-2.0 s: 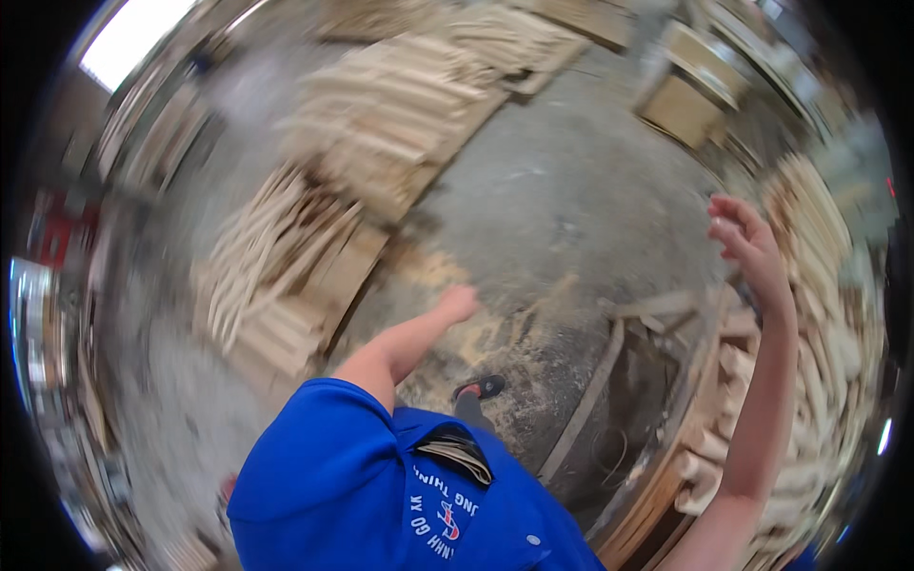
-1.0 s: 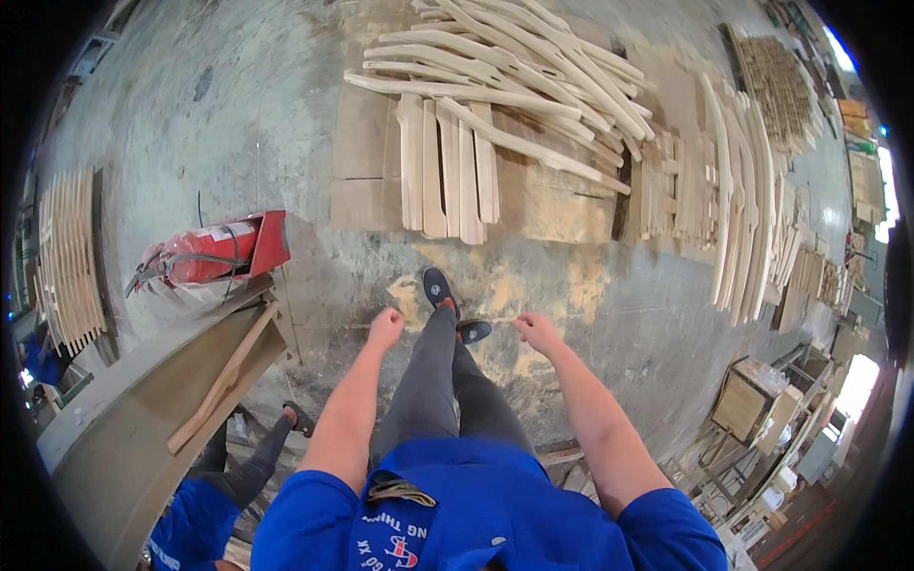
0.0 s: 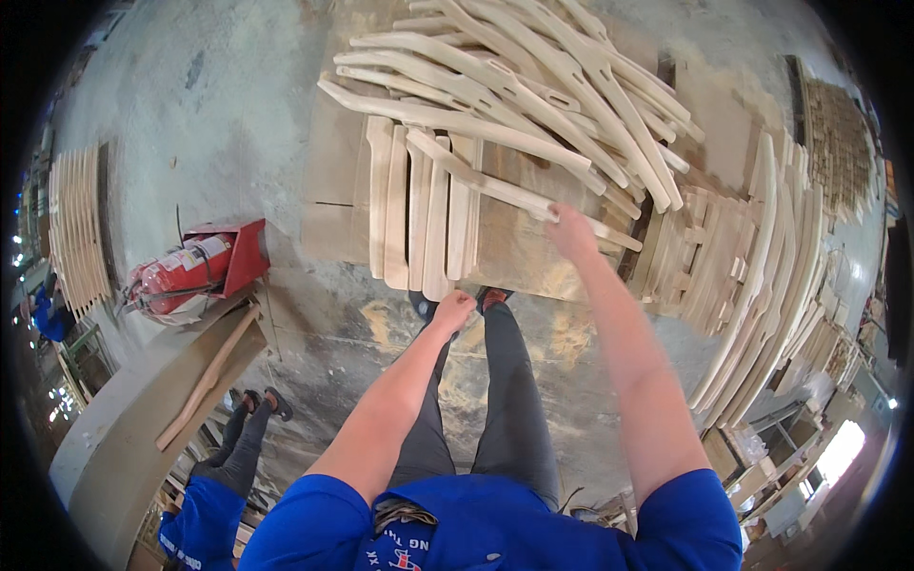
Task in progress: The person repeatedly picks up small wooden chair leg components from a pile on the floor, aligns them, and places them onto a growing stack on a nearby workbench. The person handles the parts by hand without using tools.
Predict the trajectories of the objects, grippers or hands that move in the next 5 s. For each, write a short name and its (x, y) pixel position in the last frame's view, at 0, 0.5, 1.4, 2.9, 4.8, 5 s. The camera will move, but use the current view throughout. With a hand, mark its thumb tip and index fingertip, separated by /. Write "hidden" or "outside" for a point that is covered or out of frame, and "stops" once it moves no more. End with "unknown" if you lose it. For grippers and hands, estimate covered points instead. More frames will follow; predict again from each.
bunch of long curved wooden chair legs: (517, 197) (485, 179) (477, 127) (590, 255) outside outside
left hand: (479, 300)/(475, 299) (526, 192)/(523, 201) (521, 154)/(481, 149) (556, 328)/(544, 290) (593, 564)/(607, 552) (552, 490)/(559, 467)
right hand: (548, 224)/(554, 209) (538, 158)/(542, 143) (624, 150)/(633, 119) (556, 383)/(557, 335) outside outside

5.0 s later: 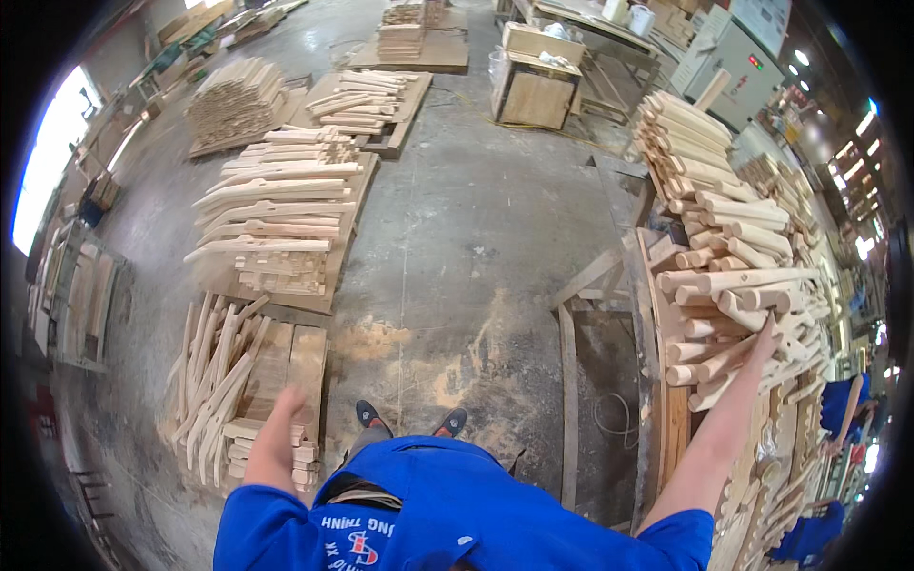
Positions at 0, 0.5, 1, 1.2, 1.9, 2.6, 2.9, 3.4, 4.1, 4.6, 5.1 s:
pair of long slotted wooden chair legs: hidden hidden hidden hidden (205, 401) (205, 401) (204, 395) (181, 420) (141, 384) (198, 280) (712, 431)
pair of long slotted wooden chair legs: hidden hidden hidden hidden (211, 363) (211, 363) (211, 361) (204, 380) (182, 322) (360, 326) (754, 494)
left hand: (310, 389)/(305, 384) (335, 432)/(335, 420) (331, 434)/(332, 422) (306, 469)/(307, 462) (250, 432)/(263, 443) (236, 360)/(248, 386) (230, 363)/(244, 386) (217, 421)/(225, 426) (202, 439)/(196, 424) (267, 403)/(265, 347) (520, 465)/(547, 406)
right hand: (766, 311)/(780, 326) (736, 332)/(737, 323) (736, 271)/(743, 261) (637, 181)/(639, 162) (249, 352)/(248, 344) (235, 331)/(216, 336) (235, 331)/(218, 336) (239, 355)/(232, 349) (244, 372)/(257, 364) (451, 488)/(414, 431) (645, 561)/(646, 507)

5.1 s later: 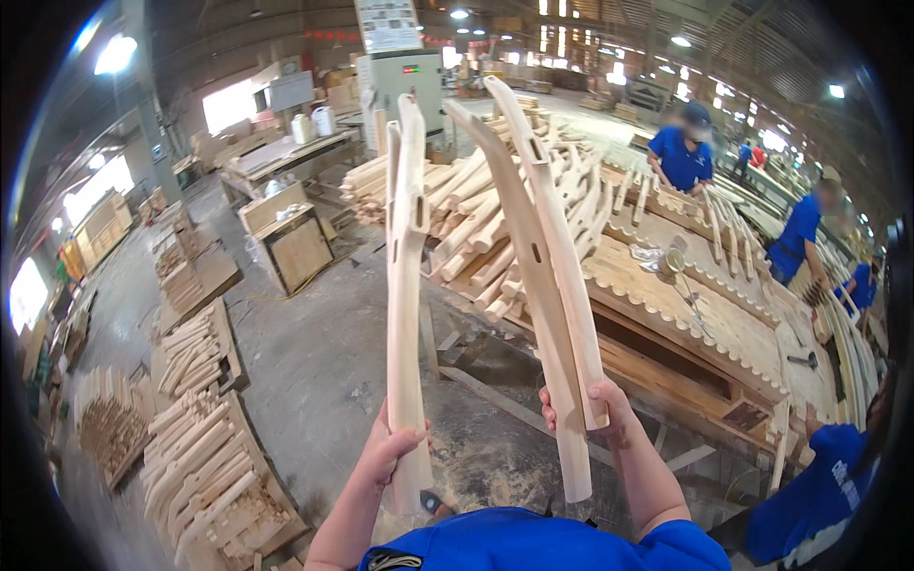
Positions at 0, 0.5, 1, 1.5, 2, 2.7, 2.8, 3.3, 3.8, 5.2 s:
pair of long slotted wooden chair legs: (406, 293) (525, 194) (540, 194) (555, 209) (553, 253) hidden hidden hidden hidden hidden
pair of long slotted wooden chair legs: (550, 271) (592, 228) (583, 227) (590, 239) (575, 257) hidden hidden hidden hidden hidden
bunch of short wooden chair legs: outside outside outside outside outside outside outside outside outside (372, 522)
left hand: (420, 436)/(411, 399) (524, 263)/(529, 265) (563, 288)/(570, 258) (564, 343)/(576, 311) (430, 544)/(423, 545) outside outside outside outside (396, 542)/(398, 541)
right hand: (593, 390)/(551, 373) (594, 295)/(580, 288) (584, 261)/(585, 262) (592, 270)/(601, 252) (506, 354)/(493, 345) outside outside outside outside (401, 535)/(408, 528)

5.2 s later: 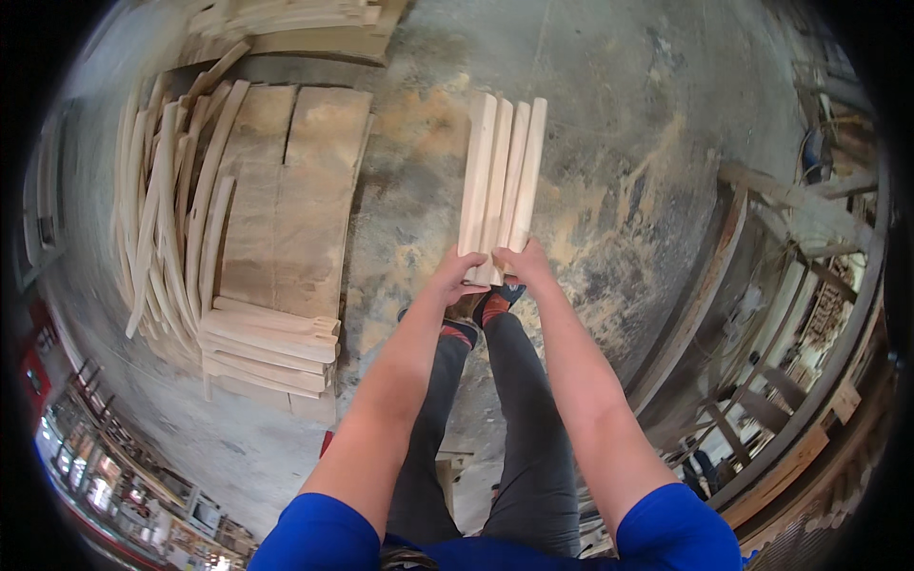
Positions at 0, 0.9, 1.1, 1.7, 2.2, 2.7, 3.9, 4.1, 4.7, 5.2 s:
bunch of short wooden chair legs: (501, 183) (513, 147) (506, 162) (514, 143) (531, 309) (575, 357) hidden hidden hidden hidden
left hand: (487, 253)/(481, 239) (508, 217)/(496, 208) (500, 231)/(492, 224) (500, 199)/(496, 200) (457, 383)/(459, 371) (487, 443)/(481, 411) unknown
right hand: (500, 246)/(515, 241) (522, 221)/(515, 215) (510, 236)/(505, 230) (514, 209)/(508, 207) (562, 387)/(550, 375) (559, 457)/(554, 426) unknown

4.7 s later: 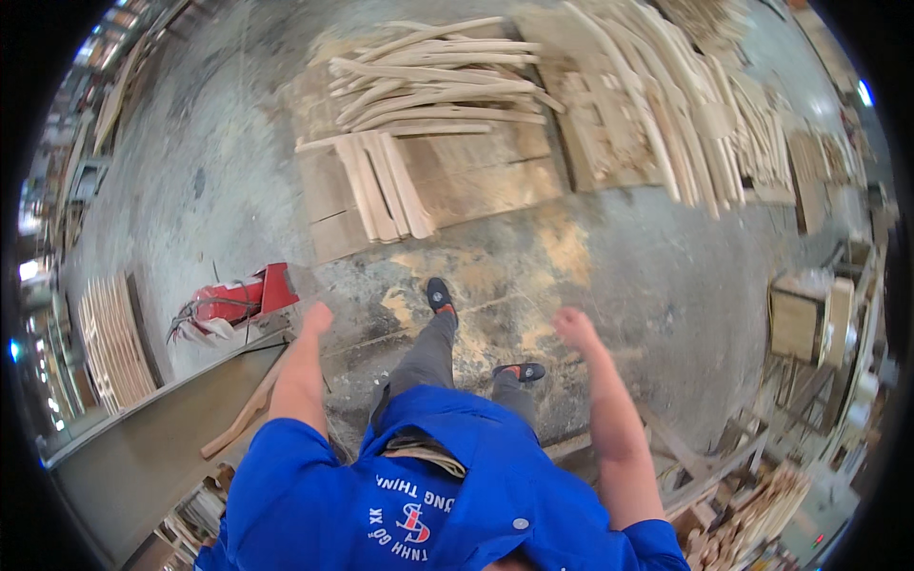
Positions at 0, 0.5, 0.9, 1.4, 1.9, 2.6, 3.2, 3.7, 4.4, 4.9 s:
bunch of short wooden chair legs: (401, 186) (401, 186) (401, 186) (417, 164) (434, 157) (482, 167) (567, 227) (568, 244) stops
left hand: (336, 310)/(332, 307) (430, 281)/(433, 286) (416, 252)/(420, 255) (461, 213)/(470, 214) (438, 145)/(431, 146) (486, 166)/(474, 175) (553, 230)/(548, 249) (545, 231)/(546, 248) (550, 249)/(545, 239) (550, 257)/(546, 253)
right hand: (552, 318)/(555, 313) (468, 197)/(469, 212) (444, 210)/(449, 222) (445, 196)/(457, 188) (446, 195)/(440, 200) (487, 177)/(471, 170) (557, 243)/(569, 263) (553, 259)/(558, 267) (555, 256)/(551, 260) (553, 263)/(549, 267)

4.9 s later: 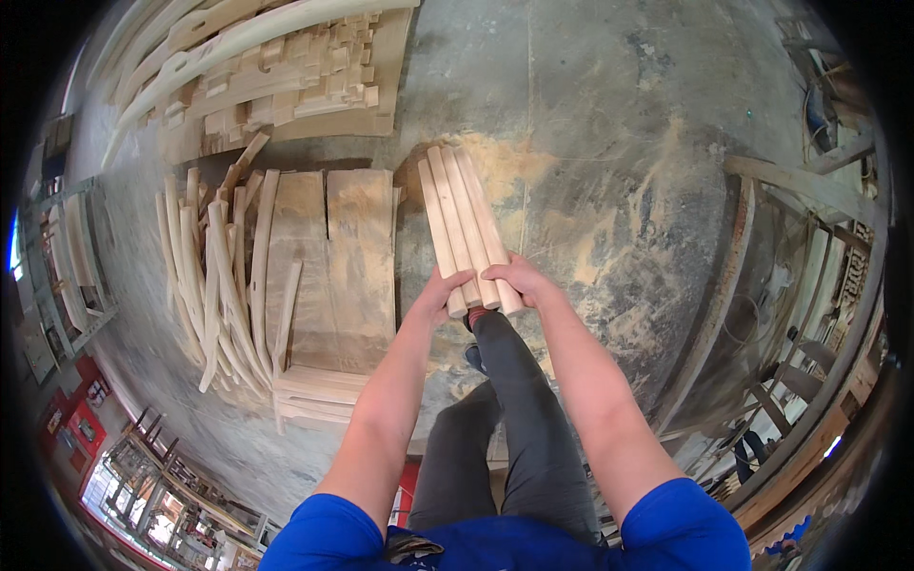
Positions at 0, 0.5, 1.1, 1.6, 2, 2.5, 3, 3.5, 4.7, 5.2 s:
bunch of short wooden chair legs: (466, 231) (453, 228) (474, 162) (502, 358) (632, 393) hidden hidden hidden hidden hidden
left hand: (474, 269)/(468, 252) (461, 263)/(446, 244) (474, 217)/(466, 205) (453, 428)/(451, 410) (570, 472)/(574, 427) unknown
right hand: (485, 270)/(492, 257) (468, 258)/(478, 239) (482, 215)/(481, 214) (514, 432)/(514, 405) (585, 469)/(578, 432) unknown

